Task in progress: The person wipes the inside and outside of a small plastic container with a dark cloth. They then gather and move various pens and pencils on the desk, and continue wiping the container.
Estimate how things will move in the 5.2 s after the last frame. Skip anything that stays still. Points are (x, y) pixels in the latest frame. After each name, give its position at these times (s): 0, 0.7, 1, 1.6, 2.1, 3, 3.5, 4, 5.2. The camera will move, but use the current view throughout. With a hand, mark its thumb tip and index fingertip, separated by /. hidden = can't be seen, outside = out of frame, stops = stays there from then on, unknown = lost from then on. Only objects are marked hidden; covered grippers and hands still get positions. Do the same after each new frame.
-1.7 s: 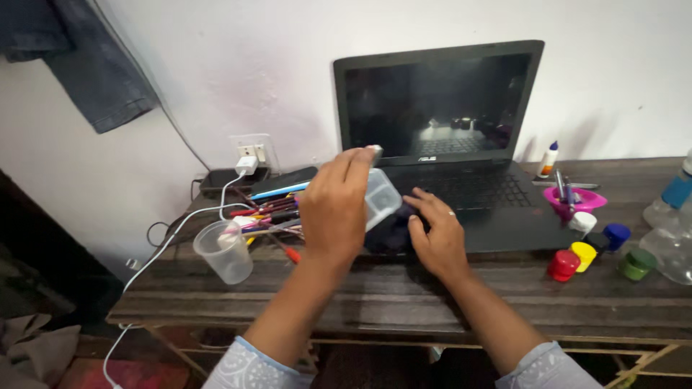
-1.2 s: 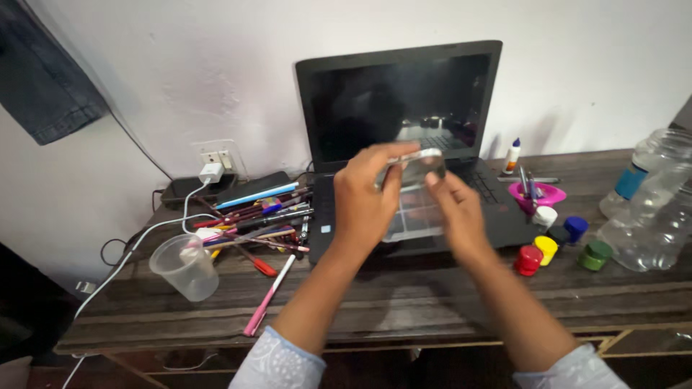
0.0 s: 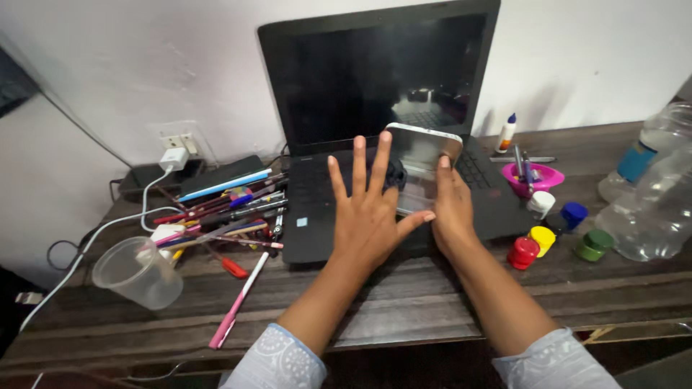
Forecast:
dark cloth: (391, 175) (384, 187) (370, 169) (403, 189) (359, 161) (400, 205) (369, 203) (402, 216) (407, 213)
left hand: (432, 213)/(389, 193) (406, 198)/(389, 188) (388, 184)/(378, 175) (443, 215)/(404, 204) (380, 176)/(351, 151) (422, 211)/(389, 204) (350, 182)/(332, 188) (399, 204)/(387, 201) (410, 200)/(409, 186)
right hand: (447, 160)/(423, 161) (451, 163)/(426, 167) (458, 161)/(432, 161) (445, 163)/(423, 162) (460, 166)/(439, 161) (460, 165)/(436, 169) (464, 164)/(436, 162) (462, 166)/(434, 166) (462, 164)/(440, 159)

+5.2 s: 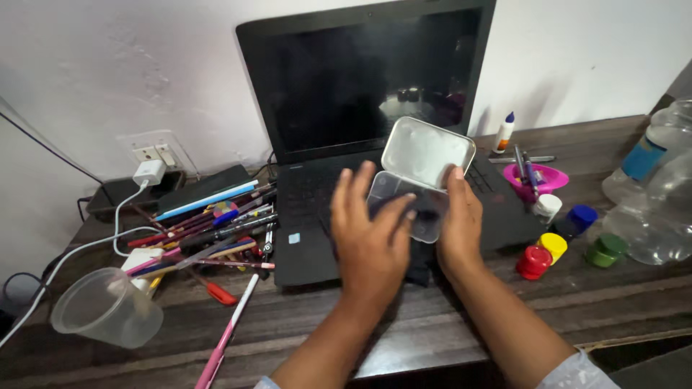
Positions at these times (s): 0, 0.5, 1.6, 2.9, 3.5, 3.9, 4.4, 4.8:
small clear plastic compartment box with lid: (419, 182) (428, 175) (419, 184) (434, 166) (430, 181) (390, 182) (412, 182) (428, 174)
dark cloth: (409, 229) (373, 225) (397, 218) (395, 194) (392, 222) (393, 242) (383, 210) (381, 218)
left hand: (411, 214)/(408, 198) (438, 241)/(425, 224) (473, 254)/(425, 221) (455, 239)/(403, 159) (423, 220)/(386, 178) (378, 187)/(376, 181) (417, 225)/(383, 177) (414, 214)/(389, 188)
right hand: (462, 171)/(438, 166) (466, 170)/(441, 165) (452, 172)/(427, 179) (444, 179)/(430, 172) (451, 176)/(428, 176) (422, 197)/(410, 173) (396, 218)/(410, 180) (424, 197)/(423, 178)

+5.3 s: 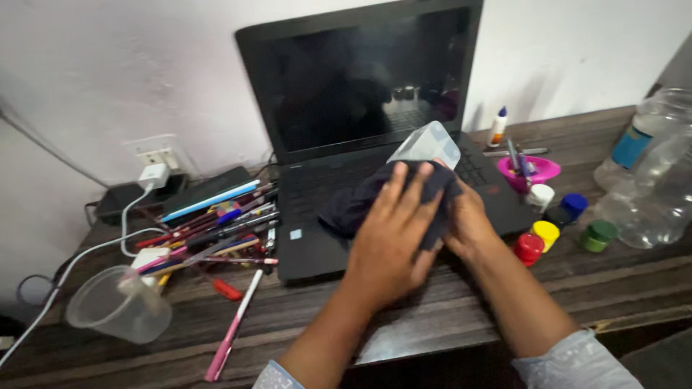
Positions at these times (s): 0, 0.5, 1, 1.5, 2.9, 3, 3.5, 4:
small clear plastic compartment box with lid: (428, 152) (420, 160) (410, 191) (445, 175) (347, 179) (354, 179) (347, 182) (348, 194)
dark cloth: (384, 201) (393, 207) (386, 216) (381, 218) (396, 208) (403, 204) (402, 189) (381, 179)
left hand: (437, 248)/(437, 188) (436, 226)/(420, 175) (398, 203)/(382, 192) (389, 194)/(380, 169) (362, 191)/(323, 166) (369, 192)/(330, 167) (361, 189)/(327, 175) (317, 168)/(329, 178)
right hand: (447, 169)/(431, 160) (424, 188)/(421, 159) (408, 191)/(401, 171) (495, 154)/(441, 160) (414, 188)/(418, 175) (424, 190)/(420, 164) (409, 171)/(424, 139) (358, 194)/(373, 154)

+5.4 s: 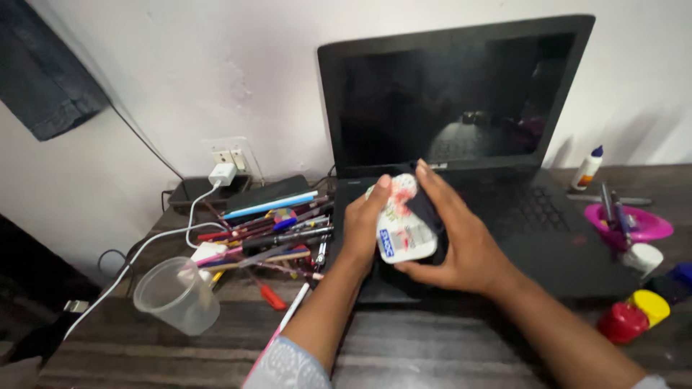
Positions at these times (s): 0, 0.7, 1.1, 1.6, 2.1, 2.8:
small clear plastic compartment box with lid: (401, 219) (428, 188) (487, 190) (467, 199) (477, 221) hidden
dark cloth: (428, 221) (447, 257) (447, 250) (400, 227) (447, 217) (457, 226)
left hand: (382, 181)/(404, 189) (435, 223)/(398, 196) (455, 244)/(426, 202) (352, 172)/(350, 174) (462, 213)/(448, 163) (472, 256)/(468, 213)
right hand: (401, 267)/(422, 168) (464, 216)/(452, 172) (522, 178)/(486, 164) (502, 182)/(461, 187) (483, 190)/(452, 188) (481, 191)/(438, 202)

